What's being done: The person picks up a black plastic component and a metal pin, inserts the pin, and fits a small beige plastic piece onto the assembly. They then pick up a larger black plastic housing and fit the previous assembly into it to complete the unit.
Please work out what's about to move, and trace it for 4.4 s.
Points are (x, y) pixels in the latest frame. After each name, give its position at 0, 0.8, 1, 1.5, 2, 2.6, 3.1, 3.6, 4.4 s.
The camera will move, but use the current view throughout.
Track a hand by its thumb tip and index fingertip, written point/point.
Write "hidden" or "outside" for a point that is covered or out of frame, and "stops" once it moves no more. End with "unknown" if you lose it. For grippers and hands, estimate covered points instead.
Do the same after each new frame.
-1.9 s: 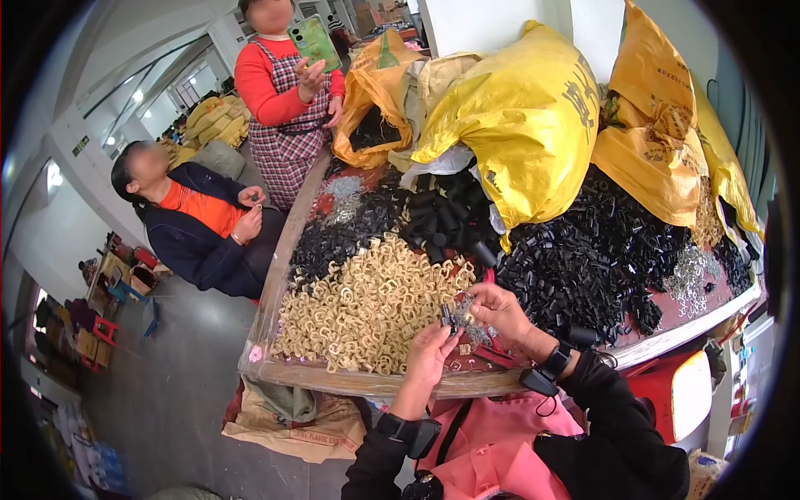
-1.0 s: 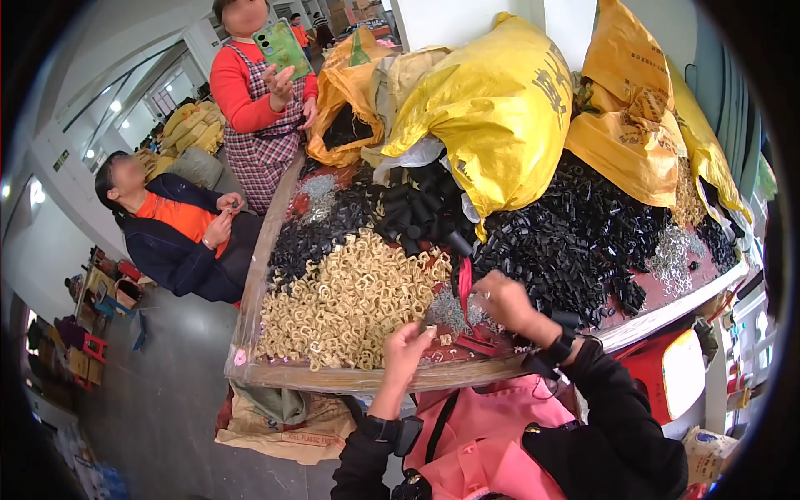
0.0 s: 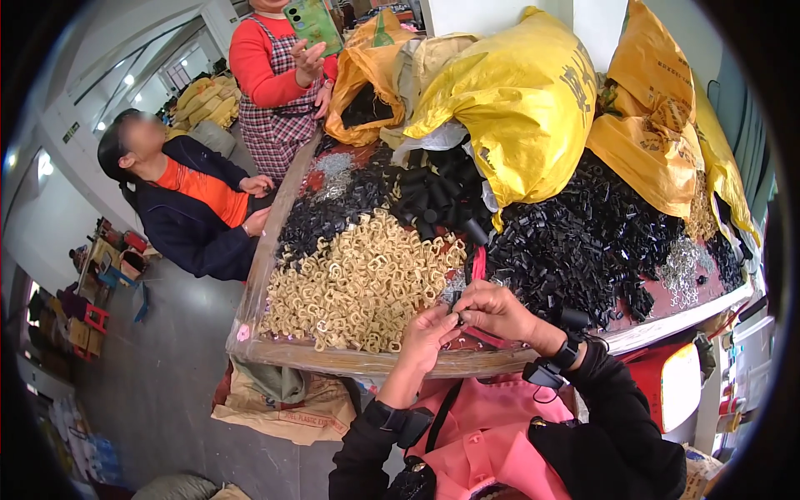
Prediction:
small black plastic component: (456, 312) (449, 308) (443, 288) (442, 280) (454, 290) (454, 301) (453, 303) (444, 307) hidden
black cylindrical plastic housing: (475, 232) (475, 232) (478, 227) (476, 270) (484, 283) (482, 298) (480, 302) (471, 309) (467, 338)
pink ribbon: (479, 264) (479, 264) (479, 264) (470, 226) (474, 238) (482, 259) stops
left hand: (451, 316)/(455, 307) (440, 310)/(451, 309) (436, 299)/(443, 296) (429, 286)/(433, 277) (440, 298)/(443, 286) (449, 302)/(451, 290) (454, 303)/(457, 292) (441, 302)/(442, 286) (452, 303)/(482, 305)
right hand: (464, 318)/(459, 309) (456, 315)/(454, 301) (474, 239)/(478, 226) (486, 276)/(478, 257) (490, 291)/(489, 270) (494, 304)/(486, 286) (487, 313)/(485, 293) (476, 318)/(478, 295) (471, 356)/(460, 325)

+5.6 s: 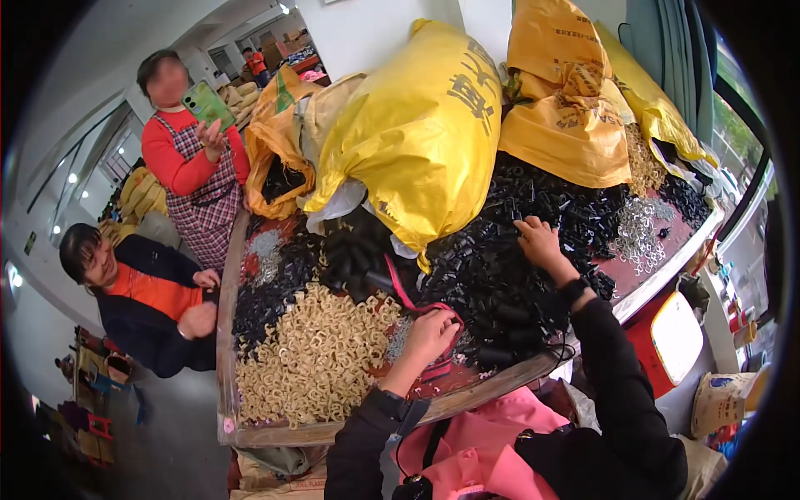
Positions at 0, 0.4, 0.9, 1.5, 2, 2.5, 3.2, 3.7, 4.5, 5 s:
small black plastic component: hidden hidden (368, 350) (405, 385) (396, 374) (396, 372) (387, 374) (387, 371) (402, 375) (398, 374)
left hand: (458, 326)/(453, 317) (450, 337)/(444, 325) (371, 356)/(373, 349) (416, 386)/(406, 377) (407, 371)/(401, 365) (405, 364)/(400, 362) (397, 364)/(396, 365) (401, 362)/(401, 362) (406, 372)/(401, 364) (409, 371)/(404, 368)
right hand: (520, 241)/(521, 225) (505, 239)/(512, 239) (416, 375)/(415, 368) (418, 373)/(416, 368) (410, 360)/(409, 358) (409, 354)/(408, 354) (406, 360)/(407, 370) (408, 364)/(412, 370) (412, 365)/(414, 371) (416, 370)/(418, 373)

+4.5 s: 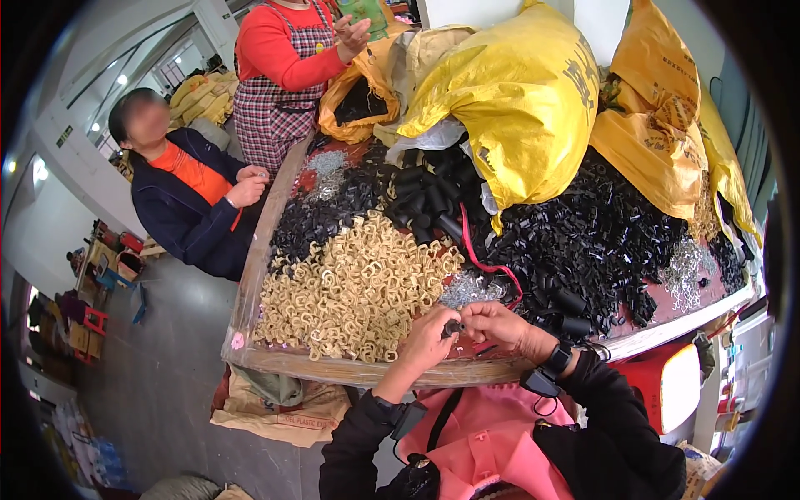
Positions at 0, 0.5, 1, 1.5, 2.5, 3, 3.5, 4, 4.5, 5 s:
small black plastic component: (451, 329) (448, 327) (429, 307) (456, 314) (469, 329) (447, 275) (443, 297) (396, 296) (419, 301) (425, 295)
left hand: (456, 327)/(454, 317) (460, 327)/(456, 322) (446, 305)/(440, 296) (443, 312)/(453, 311) (465, 333)/(469, 323) (443, 277)/(448, 272) (426, 305)/(437, 296) (388, 305)/(399, 298) (407, 309)/(415, 305) (416, 305)/(421, 301)
right hand: (465, 321)/(465, 328) (467, 327)/(468, 331) (466, 326)/(470, 322) (468, 328)/(468, 326) (480, 336)/(481, 334) (454, 282)/(457, 280) (467, 314)/(460, 302) (446, 321)/(444, 308) (510, 278)/(513, 273) (471, 330)/(471, 323)

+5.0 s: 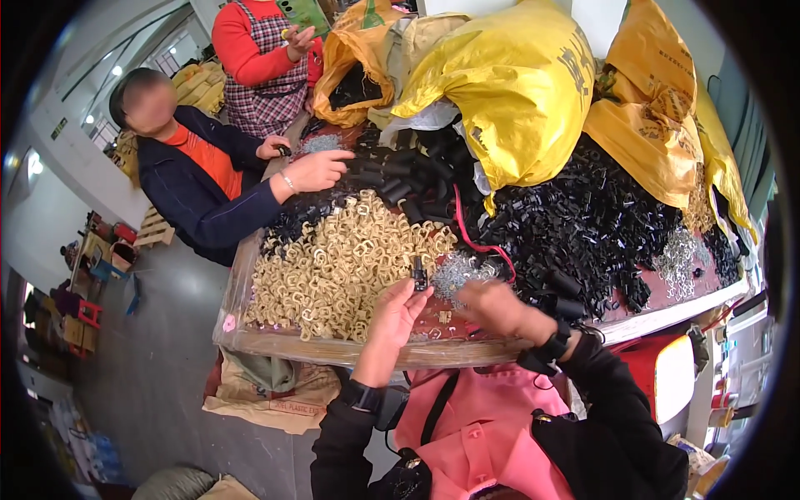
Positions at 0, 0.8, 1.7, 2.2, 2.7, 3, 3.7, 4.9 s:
small black plastic component: (419, 274) (463, 273) (400, 282) (415, 284) (418, 287) (424, 288) (447, 289) (458, 291)
small beige plastic piece: (444, 317) (479, 277) hidden hidden hidden hidden hidden hidden
left hand: (409, 284)/(414, 280) (449, 282)/(459, 277) (391, 290)/(397, 287) (400, 291)/(410, 288) (407, 295)/(412, 293) (411, 296)/(420, 293) (433, 299)/(443, 291) (444, 302)/(452, 291)
right hand: (465, 311)/(465, 303) (487, 272)/(483, 269) (447, 330)/(445, 320) (458, 312)/(458, 303) (462, 318)/(462, 310) (464, 323)/(463, 312) (455, 296)/(461, 301) (476, 293)/(477, 297)

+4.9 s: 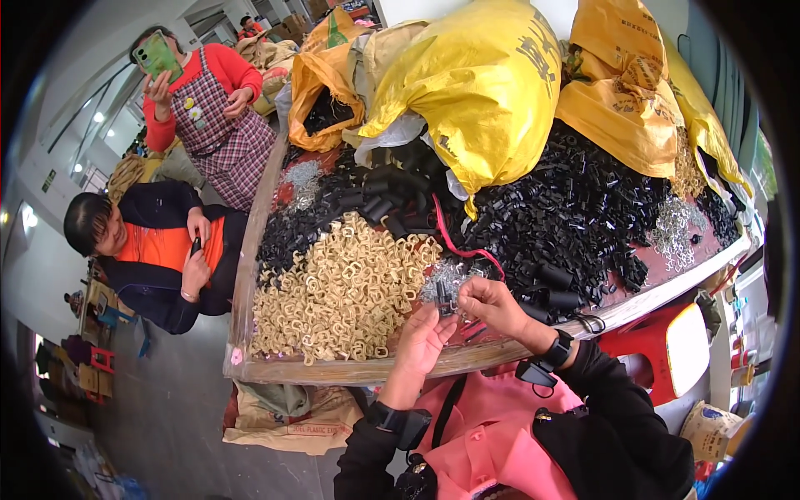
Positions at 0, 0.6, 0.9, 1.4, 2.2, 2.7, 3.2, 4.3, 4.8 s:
small black plastic component: (445, 300) (462, 301) (459, 300) (460, 303) (457, 309) (439, 311) (416, 316) (426, 309) (443, 307)
left hand: (432, 313)/(439, 301) (450, 314)/(456, 303) (451, 313)/(456, 304) (449, 313)/(456, 307) (448, 320)/(456, 313) (434, 321)/(438, 312) (404, 326)/(408, 316) (415, 318)/(422, 310) (433, 320)/(438, 311)
right hand: (460, 300)/(462, 304) (471, 311)/(473, 307) (471, 312)/(473, 307) (470, 317)/(471, 314) (468, 323)/(468, 320) (449, 327)/(453, 324) (423, 313)/(428, 319) (446, 318)/(447, 316) (451, 312)/(454, 318)

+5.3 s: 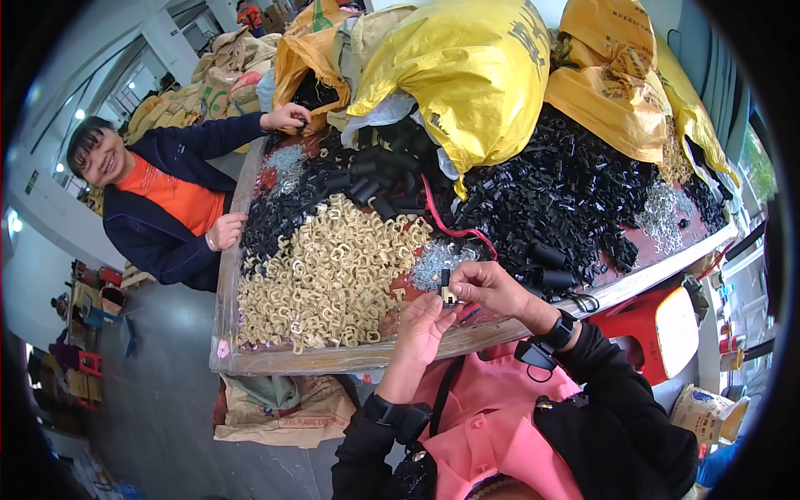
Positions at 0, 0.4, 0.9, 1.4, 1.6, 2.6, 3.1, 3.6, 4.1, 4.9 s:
small black plastic component: (446, 282) (423, 279) (424, 278) (447, 276) (448, 276) (460, 282) (465, 292) (429, 273) (398, 275) (439, 301)
small beige plastic piece: (448, 295) (427, 289) (428, 289) (449, 288) (451, 290) (461, 296) (444, 289) (427, 282) (398, 285) hidden
small black plastic clip: hidden hidden (551, 225) (495, 260) (478, 284) (471, 290) hidden hidden hidden hidden
black cylindrical plastic housing: hidden hidden hidden hidden hidden hidden hidden hidden (421, 206) (469, 302)
left hand: (435, 299)/(444, 292) (423, 292)/(429, 287) (418, 290)/(424, 287) (443, 290)/(447, 284) (444, 291)/(446, 285) (456, 298)/(456, 289) (454, 300)/(460, 293) (419, 284)/(429, 279) (389, 283)/(394, 276) (438, 305)/(442, 292)
right hand: (454, 287)/(455, 291) (522, 251)/(527, 244) (550, 228)/(557, 223) (507, 257)/(498, 256) (491, 274)/(479, 280) (473, 294)/(477, 305) (470, 300)/(470, 292) (443, 249)/(443, 236) (417, 214)/(422, 196) (464, 322)/(450, 287)

